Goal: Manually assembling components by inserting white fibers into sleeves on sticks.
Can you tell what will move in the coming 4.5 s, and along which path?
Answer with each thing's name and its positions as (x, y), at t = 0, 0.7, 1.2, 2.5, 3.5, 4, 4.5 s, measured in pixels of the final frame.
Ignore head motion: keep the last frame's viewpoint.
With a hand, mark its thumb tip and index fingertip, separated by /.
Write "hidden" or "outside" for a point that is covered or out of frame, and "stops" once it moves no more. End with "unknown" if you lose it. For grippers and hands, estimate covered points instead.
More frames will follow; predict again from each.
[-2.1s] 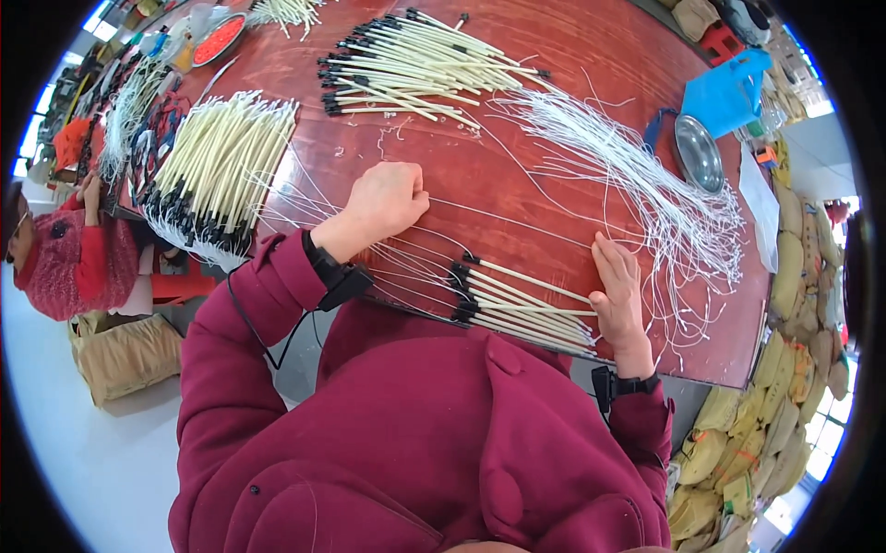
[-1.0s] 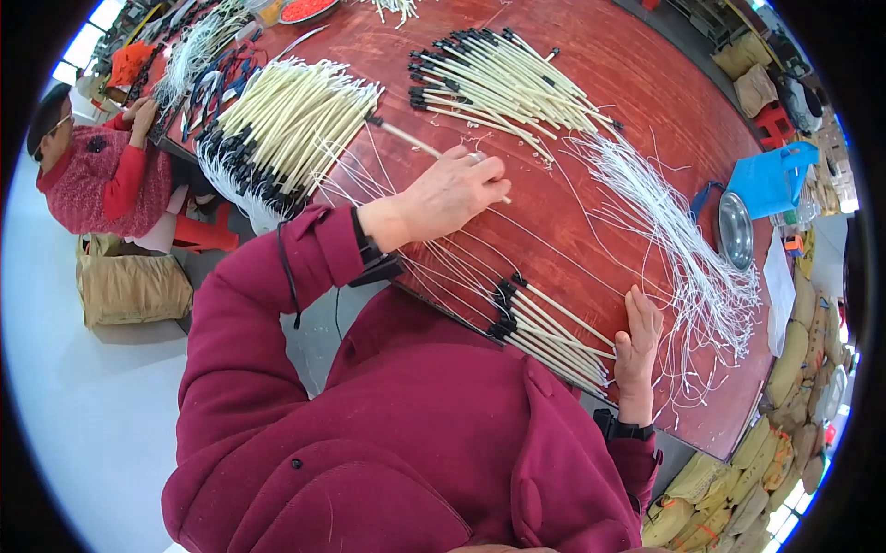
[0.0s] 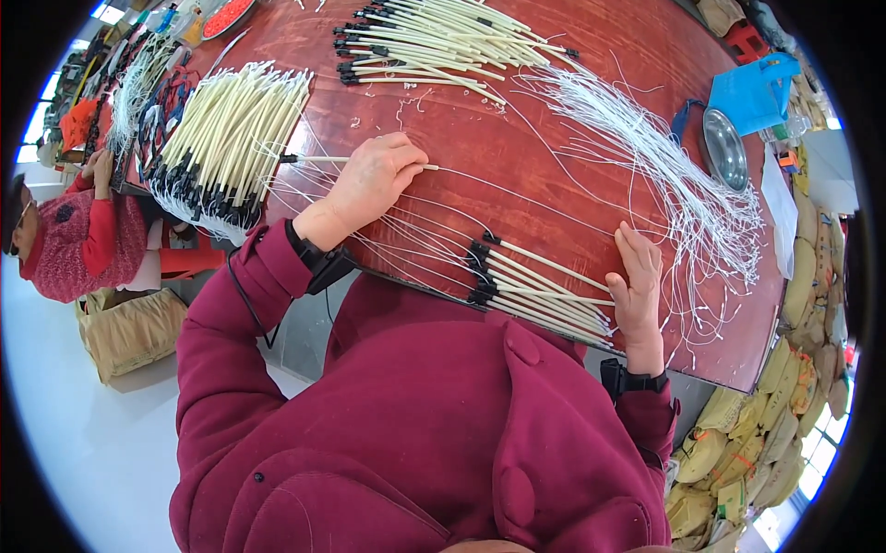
cream sleeve stick with black tip: (360, 160) (510, 179) (513, 186) hidden hidden hidden hidden
cream sleeve stick with black tip: (428, 80) (428, 80) (428, 80) (428, 80) (424, 80) (434, 87) (352, 154)
thin white fiber: (537, 202) (598, 220) (513, 186) hidden hidden hidden hidden
thin white fiber: (574, 182) (574, 182) (574, 182) (582, 192) (545, 201) stops
left hand: (418, 165)/(421, 160) (553, 228)/(559, 215) (442, 152)/(441, 141) (529, 145)/(534, 135) (476, 116)/(470, 106) (490, 112)/(501, 108) (411, 159)/(414, 151)
right hand: (604, 271)/(621, 230) (579, 263)/(610, 207) (567, 220)/(569, 205) (582, 242)/(599, 200) (600, 266)/(610, 227) stops

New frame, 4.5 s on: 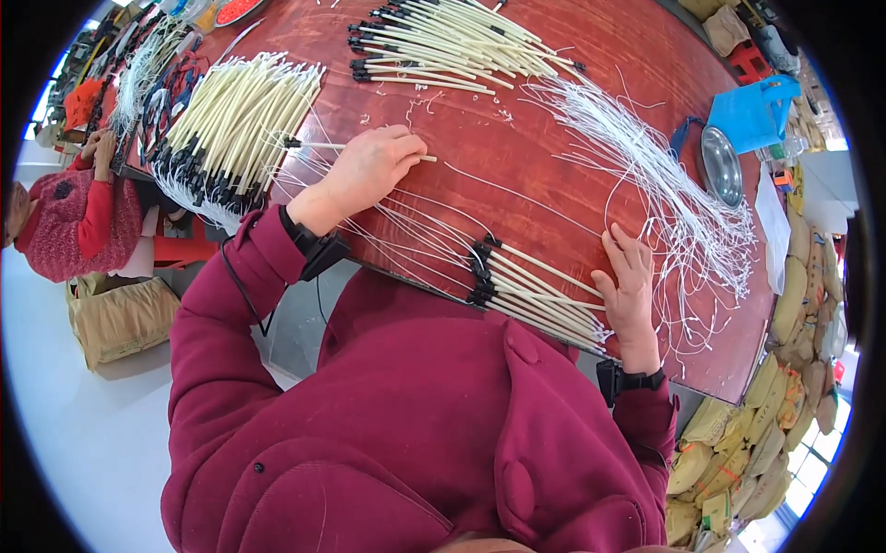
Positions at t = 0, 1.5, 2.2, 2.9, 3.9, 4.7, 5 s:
cream sleeve stick with black tip: (360, 148) (514, 185) (545, 266) hidden hidden hidden hidden
thin white fiber: (540, 205) (513, 185) (415, 196) hidden hidden hidden hidden
thin white fiber: hidden hidden (598, 200) (609, 208) (644, 231) (564, 207) (553, 206)
left hand: (416, 158)/(420, 151) (451, 159)/(446, 146) (221, 91)/(222, 95) (568, 208)/(583, 190) (627, 227)/(635, 222) (486, 173)/(483, 165) (465, 162)/(460, 150)
right hand: (592, 271)/(607, 235) (555, 227)/(558, 189) (590, 286)/(593, 277) (629, 261)/(633, 233) (623, 273)/(639, 247) (611, 267)/(622, 237) (613, 270)/(621, 240)

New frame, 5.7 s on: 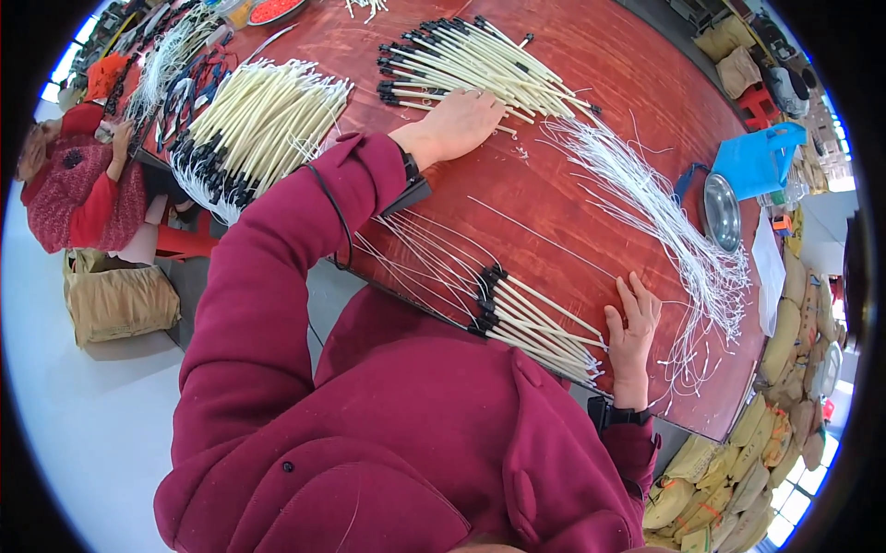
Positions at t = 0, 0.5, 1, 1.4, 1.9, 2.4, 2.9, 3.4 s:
cream sleeve stick with black tip: (451, 113) (400, 160) (392, 175) (397, 177) (523, 210) (527, 216) (555, 306) (549, 303)
thin white fiber: (554, 243) (551, 242) (550, 241) (549, 240) (594, 266) (547, 230) (457, 220) hidden
left hand: (483, 119)/(490, 114) (439, 168)/(442, 163) (426, 184)/(429, 179) (434, 186)/(439, 181) (555, 254)/(564, 244) (475, 178)/(469, 171) (308, 92)/(304, 89) (547, 192)/(543, 171)

